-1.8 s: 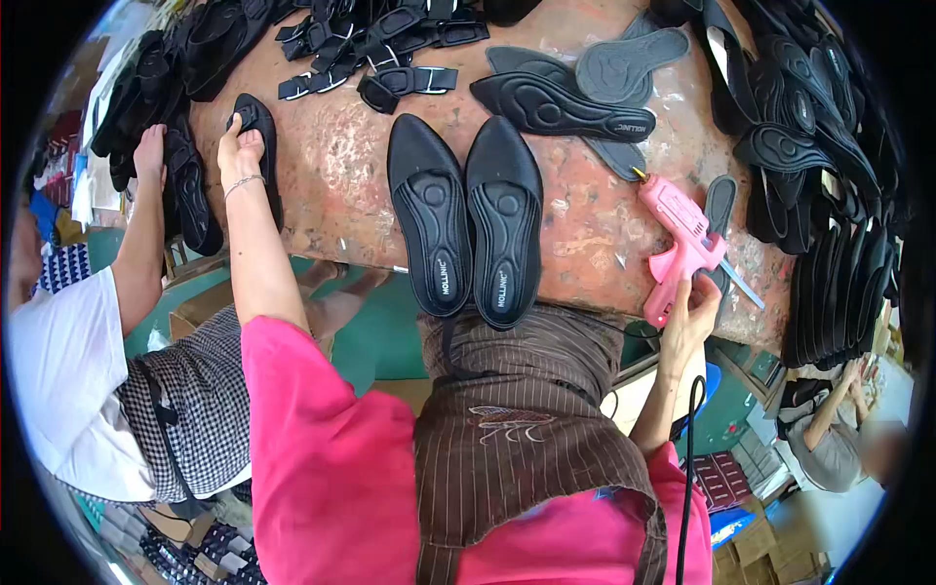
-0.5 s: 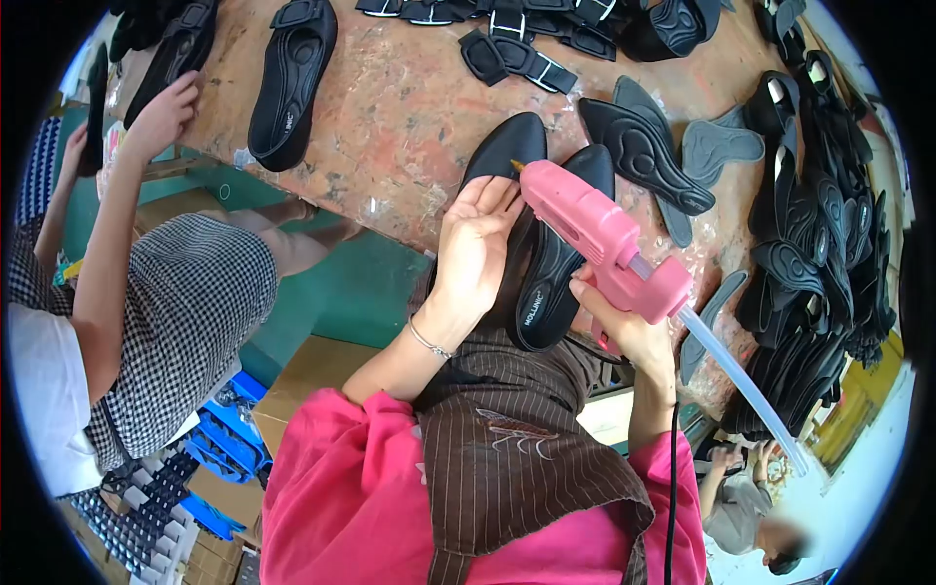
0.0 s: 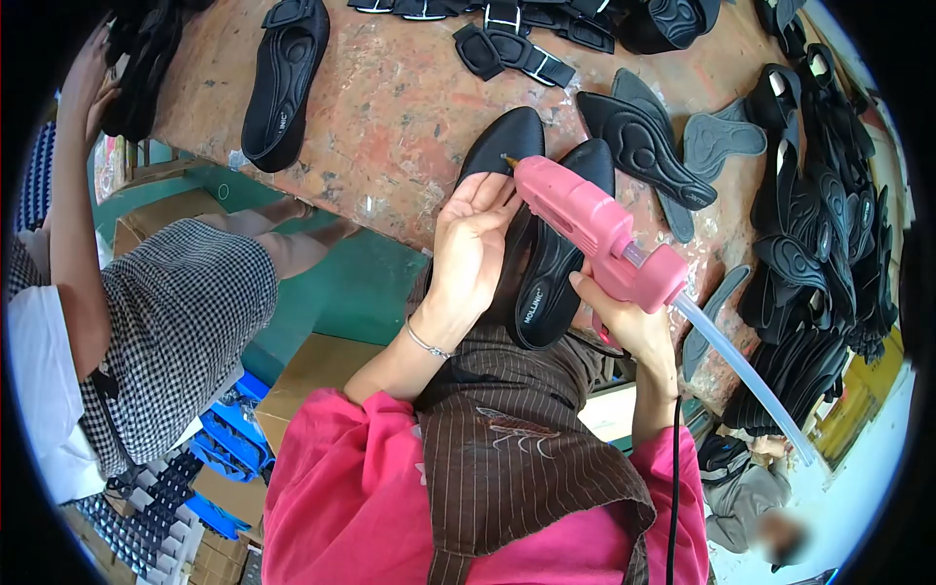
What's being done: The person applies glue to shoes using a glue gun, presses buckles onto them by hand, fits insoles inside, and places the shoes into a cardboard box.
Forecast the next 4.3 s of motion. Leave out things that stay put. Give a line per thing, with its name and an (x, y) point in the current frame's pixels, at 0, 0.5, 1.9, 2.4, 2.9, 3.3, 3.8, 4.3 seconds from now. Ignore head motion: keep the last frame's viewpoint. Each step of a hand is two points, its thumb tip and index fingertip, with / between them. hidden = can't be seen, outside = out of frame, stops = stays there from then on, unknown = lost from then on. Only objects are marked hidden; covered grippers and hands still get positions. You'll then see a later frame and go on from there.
pink glue gun: (600, 234) (614, 244) (675, 296) (689, 295) (702, 316) (699, 320) (692, 312) (686, 306)
black pointed flat shoe: (487, 195) (485, 196) (192, 98) stops
black pointed flat shoe: (554, 253) (554, 253) (569, 230) (554, 230) (552, 228) (551, 232) (551, 232) (548, 224)
left hand: (508, 210)/(507, 169) (510, 210)/(507, 167) (591, 241)/(578, 215) (583, 237)/(559, 206) (583, 239)/(563, 202) (584, 239)/(559, 215) (581, 233)/(554, 214) (577, 230)/(544, 186)
right hand: (575, 283)/(585, 277) (598, 295)/(604, 286) (644, 331)/(649, 317) (652, 331)/(656, 311) (654, 344)/(659, 321) (662, 350)/(665, 329) (655, 343)/(659, 325) (646, 341)/(654, 321)

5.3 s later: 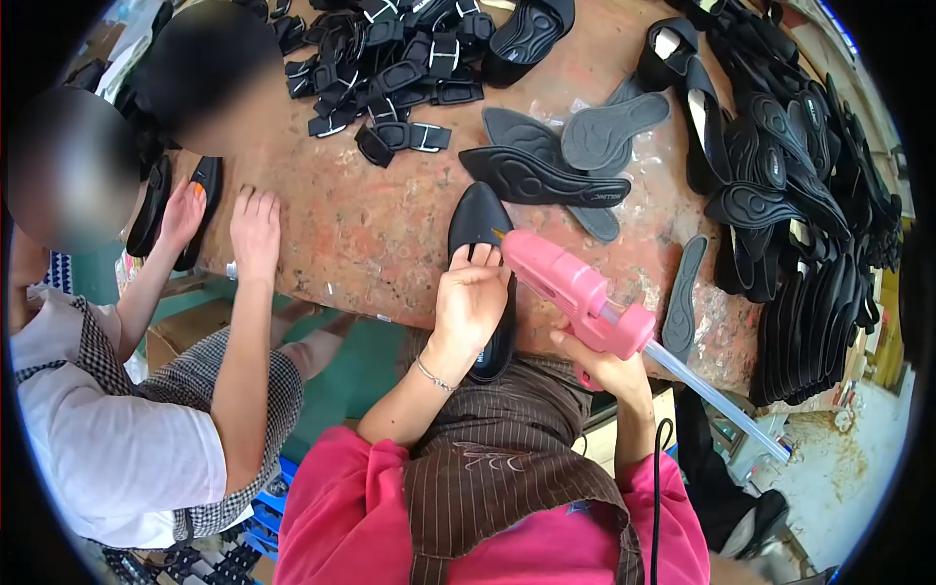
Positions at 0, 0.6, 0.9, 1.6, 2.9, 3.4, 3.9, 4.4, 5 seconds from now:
pink glue gun: (576, 292) (551, 276) (549, 275) (564, 273) (629, 276) (671, 270) (688, 280) (707, 300) (650, 300)
black pointed flat shoe: (481, 266) (480, 265) (480, 264) (481, 265) (471, 265) (337, 127) (328, 137) (224, 181) (224, 181)
black pointed flat shoe: (526, 39) (526, 39) (526, 39) (526, 39) (526, 39) (526, 39) (526, 39) (538, 18) (505, 289)
left hand: (491, 274)/(472, 247) (491, 272)/(476, 235) (492, 273)/(477, 233) (496, 273)/(482, 229) (477, 280)/(462, 242) (374, 128)/(363, 131) (311, 192)/(298, 175) (530, 72)/(529, 56) (532, 355)/(522, 315)
right hand: (555, 337)/(567, 322) (540, 320)/(551, 312) (539, 316)/(550, 307) (554, 317)/(563, 313) (622, 337)/(611, 310) (654, 324)/(646, 305) (665, 327)/(661, 297) (677, 350)/(677, 315) (624, 351)/(627, 323)

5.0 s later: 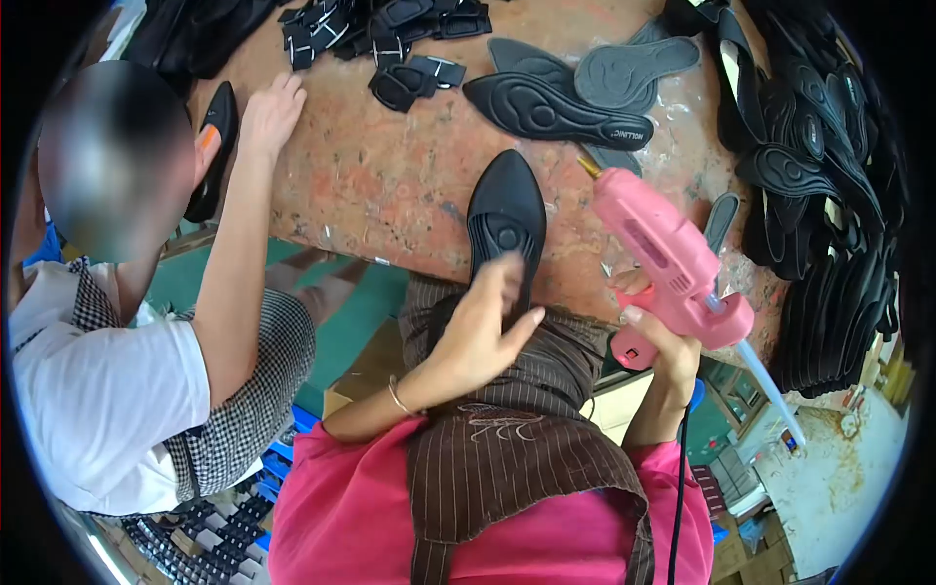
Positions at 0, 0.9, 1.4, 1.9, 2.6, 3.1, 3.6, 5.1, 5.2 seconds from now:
pink glue gun: (665, 260) (582, 259) (587, 258) (600, 262) (710, 239) (716, 230) (758, 255) (610, 255) (616, 257)
black pointed flat shoe: (505, 237) (502, 238) (500, 237) (501, 235) (425, 190) (372, 153) (372, 153) hidden hidden
black pointed flat shoe: hidden hidden hidden hidden hidden outside hidden (521, 230) (520, 229)
left hand: (531, 311)/(521, 266) (521, 250)/(499, 220) (521, 246)/(504, 209) (524, 246)/(508, 190) (431, 202)/(401, 183) outside unknown
right hand: (632, 316)/(638, 284) (566, 305)/(576, 301) (574, 305)/(584, 299) (584, 307)/(592, 301) (695, 298)/(684, 272) (695, 280)/(688, 262) (726, 294)/(723, 268) (591, 298)/(602, 294) (596, 297)/(605, 293)

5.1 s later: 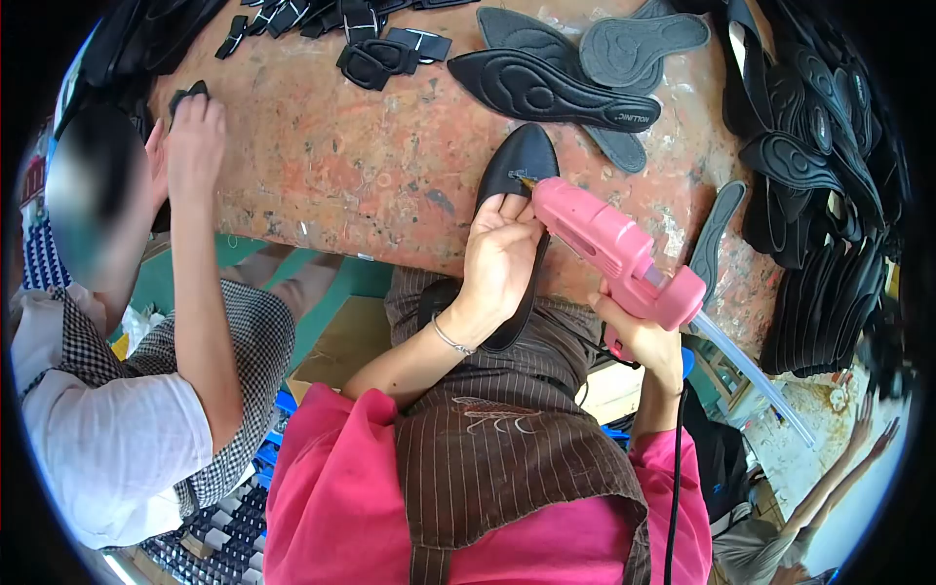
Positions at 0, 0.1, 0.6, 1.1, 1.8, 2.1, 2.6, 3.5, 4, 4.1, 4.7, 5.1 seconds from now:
pink glue gun: (614, 252) (620, 253) (627, 257) (728, 245) (754, 242) (682, 280) (628, 281) (636, 274) (711, 292) (717, 277) (738, 244) (741, 227)
black pointed flat shoe: (515, 224) (514, 224) (513, 224) (344, 156) (166, 168) stops
black pointed flat shoe: hidden hidden hidden hidden outside (510, 230) (516, 226) (515, 227) (493, 228) (429, 206) (312, 158) (312, 158)
left hand: (531, 230)/(526, 183) (535, 226)/(528, 172) (538, 227)/(531, 169) (319, 138)/(309, 123) outside (547, 325)/(528, 308) (546, 251)/(546, 201) (545, 250)/(543, 195) (505, 259)/(489, 222) (424, 237)/(411, 204) unknown
right hand: (594, 299)/(605, 293) (599, 297)/(608, 292) (606, 307)/(617, 295) (702, 302)/(692, 289) (721, 291)/(720, 272) (648, 335)/(655, 313) (602, 318)/(613, 316) (612, 312)/(621, 314) (684, 364)/(676, 345) (687, 339)/(681, 322) (708, 293)/(705, 277) (710, 278)/(704, 257)

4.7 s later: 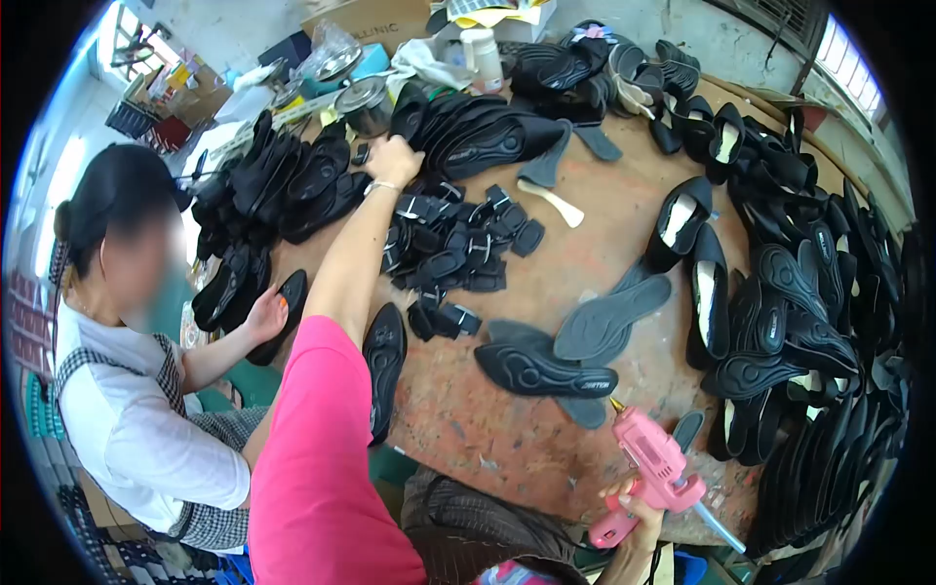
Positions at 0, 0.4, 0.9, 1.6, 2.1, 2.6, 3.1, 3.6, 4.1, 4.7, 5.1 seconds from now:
pink glue gun: (654, 461) (653, 449) (561, 492) (554, 486) (563, 491) (580, 499) (619, 483) (625, 464) stops
black pointed flat shoe: (407, 117) (455, 323) (491, 459) (488, 458) (491, 459) (493, 460) (441, 423) (430, 427) (439, 426) (433, 422) (429, 423)
black buckle strap: (461, 319) (461, 319) (461, 319) (461, 319) (461, 319) (461, 319) (461, 319) (461, 319) (455, 315) (518, 446) (519, 447)
left hand: (419, 151)/(400, 134) (477, 381)/(449, 391) (496, 464)/(500, 436) (504, 466)/(498, 442) (505, 466)/(504, 434) (505, 466)/(504, 433) (450, 429)/(435, 409) (440, 432)/(426, 408) (439, 430)/(430, 398) (435, 426)/(429, 410) (436, 425)/(426, 417)
right hand: (625, 498)/(627, 488) (621, 488)/(624, 474) (536, 520)/(543, 513) (534, 513)/(545, 510) (543, 516)/(552, 515) (554, 536)/(561, 530) (595, 518)/(596, 505) (608, 482)/(607, 480) (446, 334)/(444, 320) (513, 450)/(524, 427) (511, 462)/(520, 434)

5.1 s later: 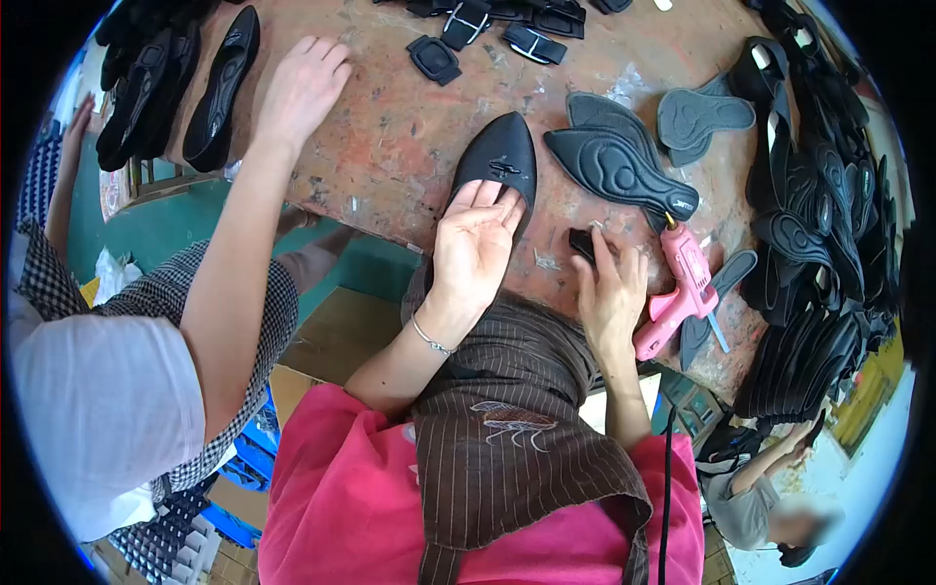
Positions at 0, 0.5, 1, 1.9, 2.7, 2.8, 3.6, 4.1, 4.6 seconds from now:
black buckle strap: (584, 244) (589, 218) (503, 164) (500, 172) (493, 165) (492, 164) (485, 164) (483, 165) (488, 171)
left hand: (500, 208)/(483, 195) (498, 210)/(486, 191) (495, 209)/(494, 184) (492, 161)/(503, 163) (495, 153)/(507, 152) (479, 160)/(498, 158) (481, 163)/(502, 169) (478, 162)/(499, 165) (479, 167)/(493, 165)
right hand: (582, 264)/(603, 228) (577, 247)/(604, 201) (513, 186)/(510, 140) (513, 190)/(507, 142) (525, 169)/(559, 129) (525, 161)/(548, 125) (515, 168)/(525, 132) (516, 171)/(523, 136) (509, 168)/(512, 138)

